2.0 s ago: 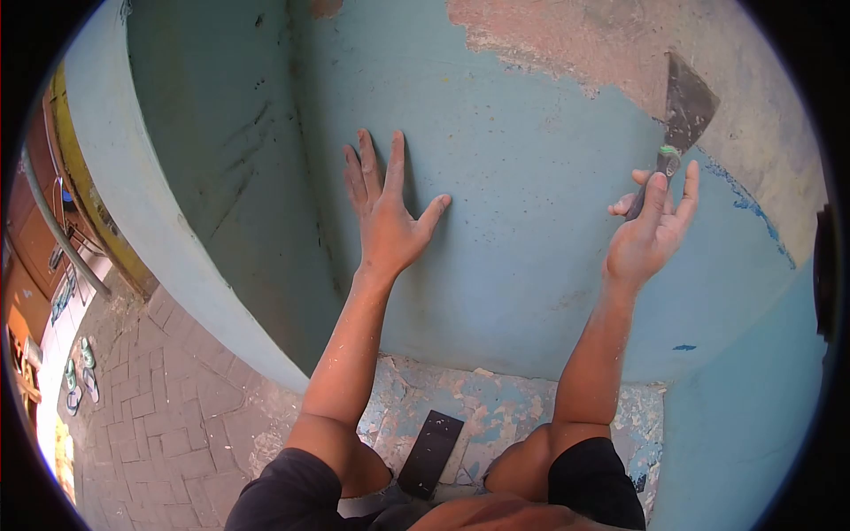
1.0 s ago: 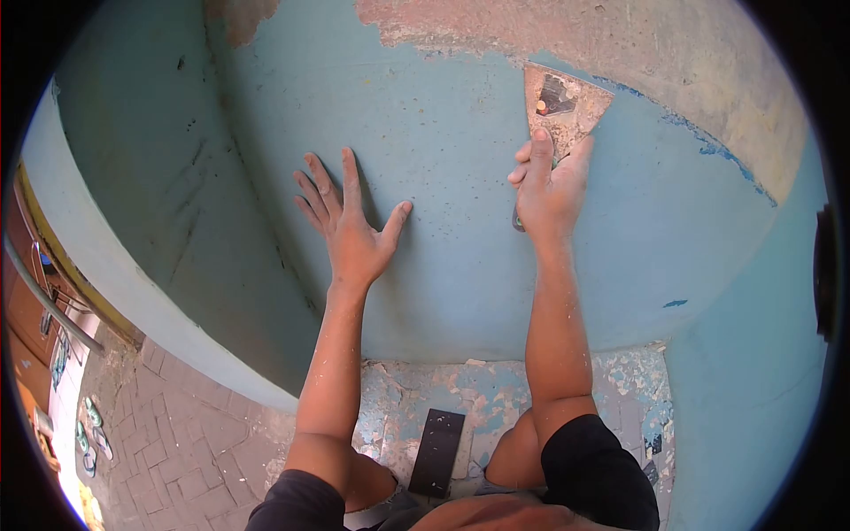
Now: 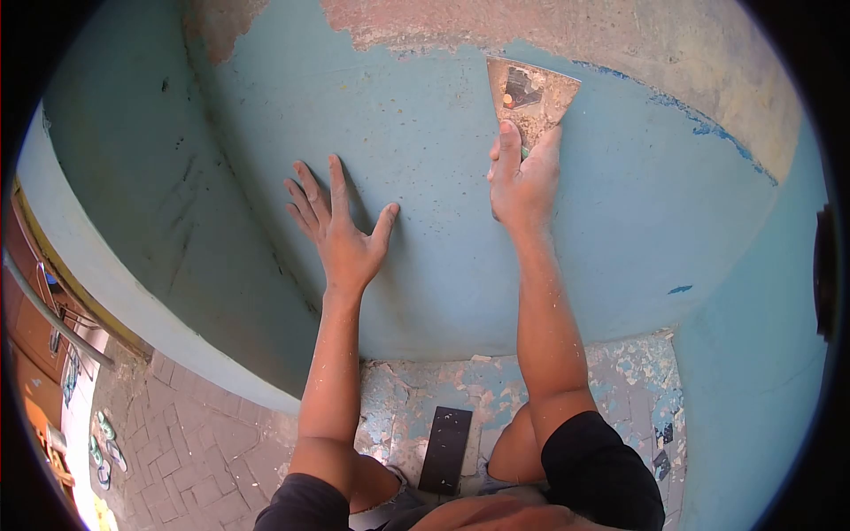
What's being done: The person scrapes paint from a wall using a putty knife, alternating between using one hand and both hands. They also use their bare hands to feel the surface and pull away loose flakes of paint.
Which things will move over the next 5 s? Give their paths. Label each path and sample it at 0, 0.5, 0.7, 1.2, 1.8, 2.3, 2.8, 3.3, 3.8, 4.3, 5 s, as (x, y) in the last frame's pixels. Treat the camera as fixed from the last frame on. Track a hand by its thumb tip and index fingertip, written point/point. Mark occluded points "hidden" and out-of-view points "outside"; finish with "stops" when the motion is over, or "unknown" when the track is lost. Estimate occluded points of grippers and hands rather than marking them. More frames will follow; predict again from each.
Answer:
putty knife with gray and green handle: (527, 134) (518, 136) (516, 132) (522, 140) (510, 133) (478, 153) (622, 170) (591, 152) (583, 139) (578, 137) (541, 147)
left hand: (393, 209)/(333, 156) (394, 208)/(335, 153) (394, 208)/(335, 152) (397, 208)/(334, 152) (397, 210)/(335, 151) (398, 211)/(332, 161) (388, 210)/(320, 170) (384, 207)/(315, 174) (403, 207)/(332, 160) unknown
right hand: (505, 124)/(516, 132) (496, 124)/(511, 134) (498, 121)/(514, 131) (498, 121)/(515, 130) (483, 122)/(501, 131) (437, 137)/(477, 129) (662, 165)/(638, 133) (600, 122)/(603, 128) (564, 104)/(595, 125) (559, 103)/(587, 122) (516, 108)/(551, 116)

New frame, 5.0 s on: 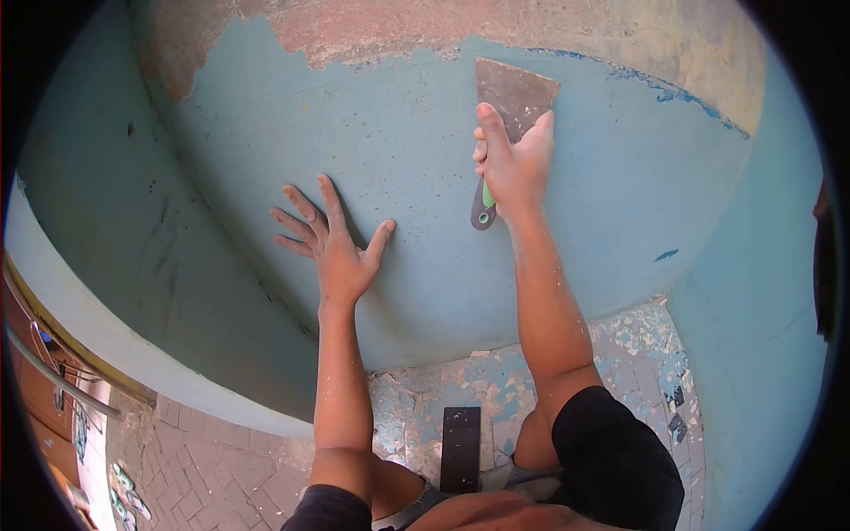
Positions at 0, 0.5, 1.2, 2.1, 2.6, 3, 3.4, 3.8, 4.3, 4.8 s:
putty knife with gray and green handle: (507, 138) (566, 138) (647, 157) hidden hidden hidden hidden (655, 158) (623, 136) (609, 161)
left hand: (392, 227)/(320, 177) (393, 227)/(320, 178) (409, 250)/(366, 225) (455, 360)/(460, 328) unknown
right hand: (478, 104)/(513, 106) (539, 100)/(571, 108) (690, 156)/(644, 133) (703, 163)/(679, 140) unknown

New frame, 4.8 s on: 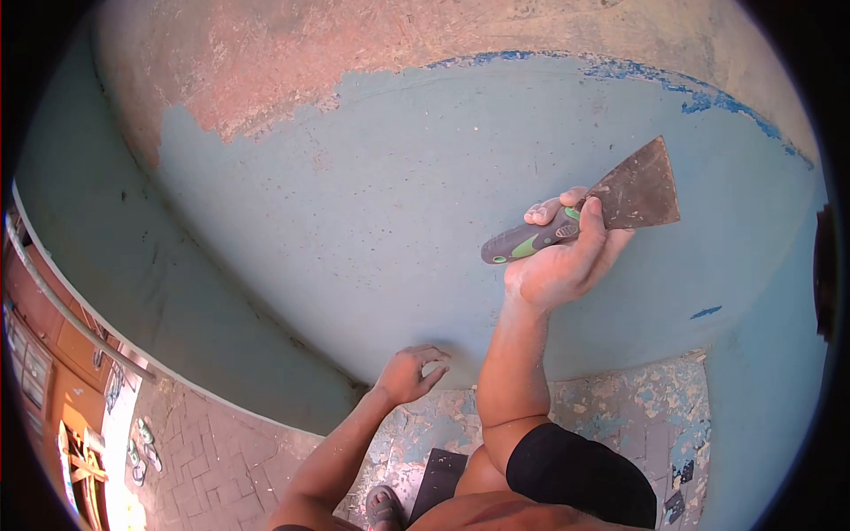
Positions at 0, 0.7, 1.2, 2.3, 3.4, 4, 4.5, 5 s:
putty knife with gray and green handle: (588, 212) (479, 182) (404, 183) (255, 167) (257, 176) (258, 177) (254, 190) (246, 190)
left hand: (444, 368)/(444, 358) (340, 228)/(327, 200) (265, 207)/(258, 184) (257, 188)/(235, 151) (264, 169)/(248, 142) (265, 168)/(246, 140) (257, 173)/(242, 144) (250, 173)/(236, 150)
right hand: (594, 199)/(611, 182) (494, 172)/(474, 179) (379, 184)/(398, 188) (238, 166)/(266, 157) (243, 171)/(255, 172) (242, 170)/(257, 168) (240, 178)/(255, 177) (233, 179)/(248, 177)

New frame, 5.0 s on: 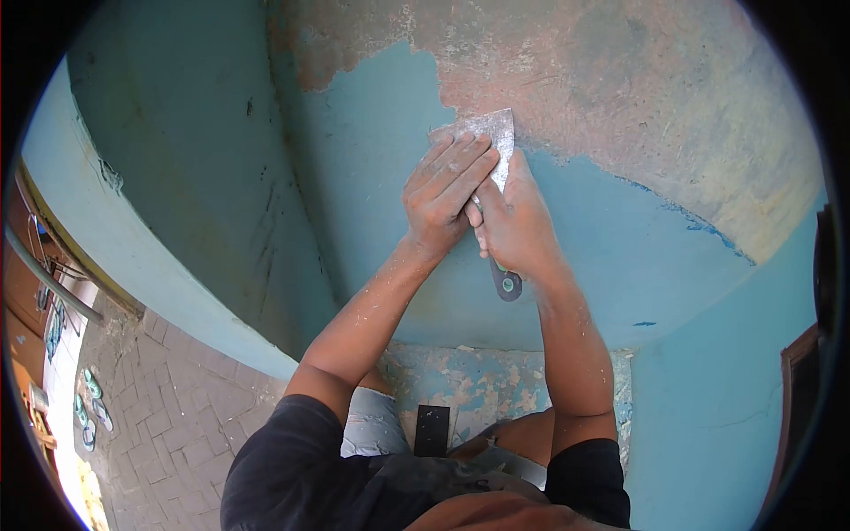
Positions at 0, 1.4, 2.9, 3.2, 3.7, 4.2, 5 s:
putty knife with gray and green handle: (489, 191) (483, 164) (466, 201) (468, 192) (471, 195) (478, 196) (472, 188)
left hand: (488, 175)/(490, 151) (484, 144)/(492, 112) (465, 169)/(474, 145) (468, 163)/(474, 138) (471, 163)/(477, 139) (484, 167)/(484, 141) (471, 165)/(472, 141)
right hand: (480, 176)/(488, 179) (474, 146)/(484, 145) (453, 183)/(463, 184) (455, 173)/(462, 171) (456, 177)/(466, 176) (463, 178)/(473, 178) (463, 167)/(474, 164)

